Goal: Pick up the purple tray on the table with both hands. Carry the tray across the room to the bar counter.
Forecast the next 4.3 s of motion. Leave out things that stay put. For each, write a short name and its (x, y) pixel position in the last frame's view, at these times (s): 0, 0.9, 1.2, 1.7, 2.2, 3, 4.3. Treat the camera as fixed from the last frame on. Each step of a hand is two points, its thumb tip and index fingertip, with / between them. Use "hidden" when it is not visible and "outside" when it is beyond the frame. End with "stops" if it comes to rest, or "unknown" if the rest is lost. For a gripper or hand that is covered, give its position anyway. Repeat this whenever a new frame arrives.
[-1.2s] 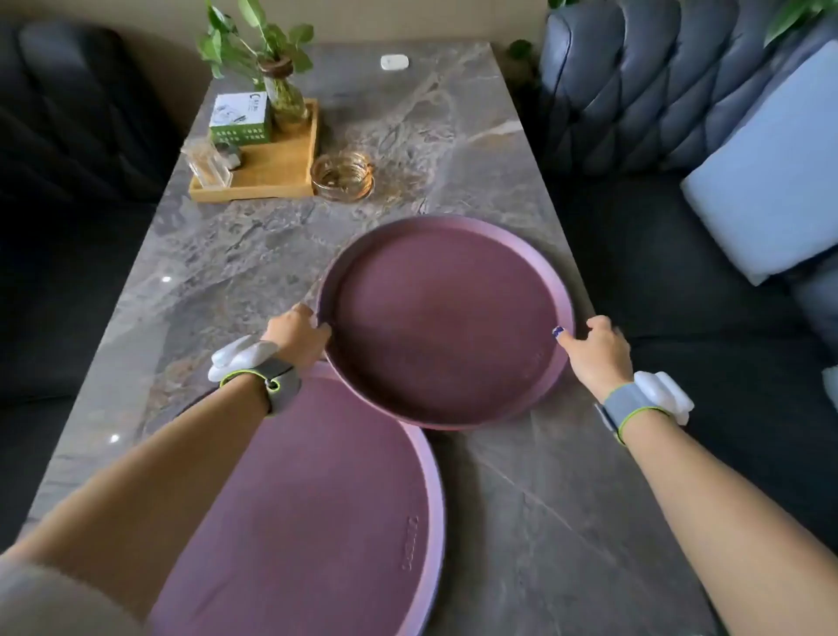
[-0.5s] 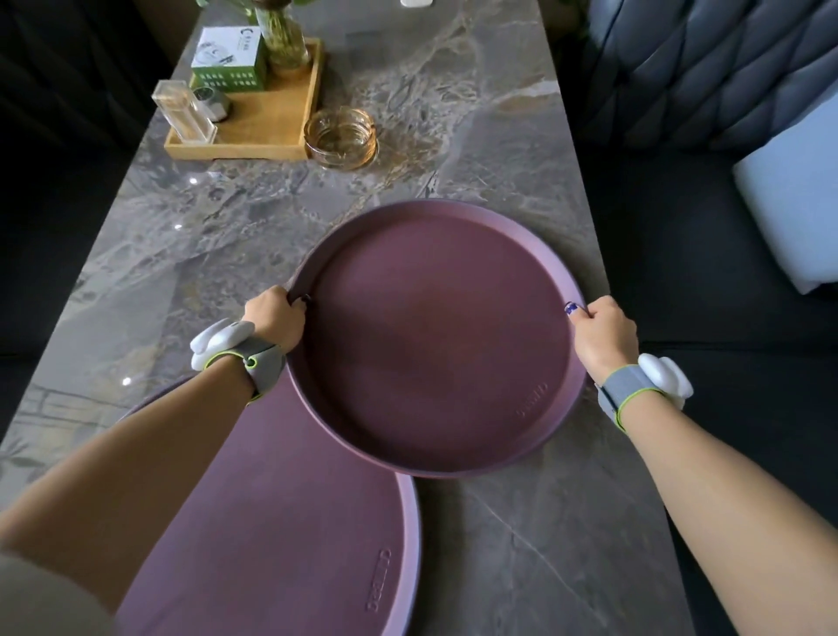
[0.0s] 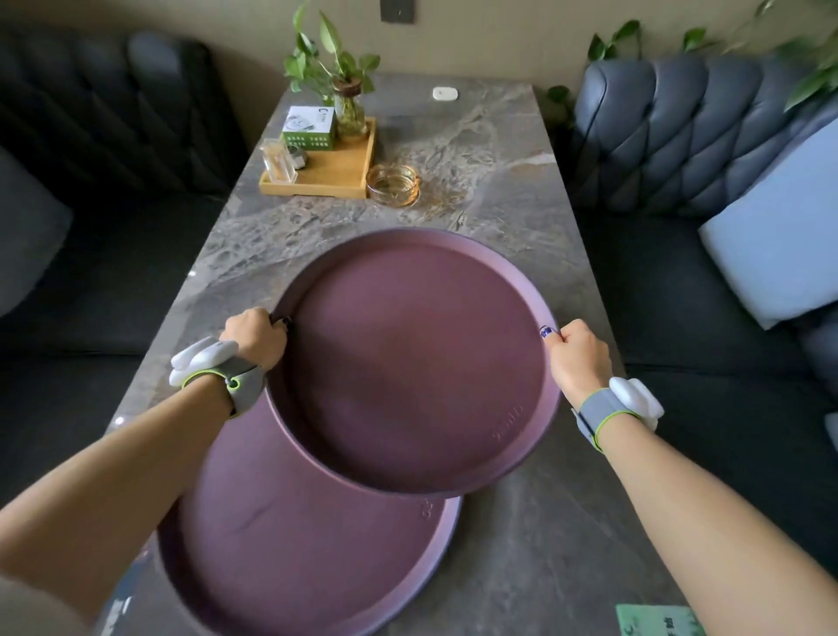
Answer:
round purple tray: (412, 361) (317, 489) (316, 487) (320, 482) (315, 504) (330, 575) hidden
left hand: (279, 319)/(263, 331) (165, 454)/(145, 462) (173, 452)/(157, 461) (179, 450)/(157, 469) (170, 468)/(150, 489) (137, 472)/(115, 476) unknown
right hand: (549, 329)/(555, 345) (467, 435)/(479, 450) (456, 435)/(471, 447) (445, 429)/(468, 451) (452, 448)/(477, 468) (564, 559)/(587, 576) unknown

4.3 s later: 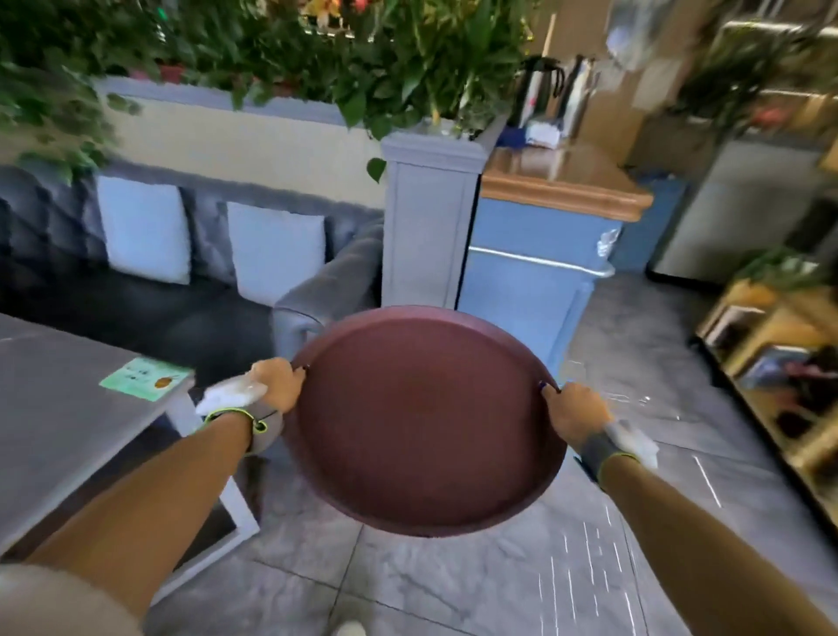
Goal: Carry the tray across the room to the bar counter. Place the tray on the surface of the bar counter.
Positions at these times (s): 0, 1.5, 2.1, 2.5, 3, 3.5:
round purple tray: (423, 420) (643, 195) (616, 172) (574, 161) (548, 168) (539, 173)
left hand: (302, 365)/(278, 377) (569, 153)/(544, 162) (556, 137)/(534, 143) (525, 136)/(506, 136) (514, 147)/(496, 153) (508, 159)/(491, 163)
right hand: (547, 382)/(561, 401) (749, 177)/(757, 193) (684, 155)/(687, 166) (627, 140)/(627, 148) (580, 145)/(578, 149) (564, 147)/(561, 152)

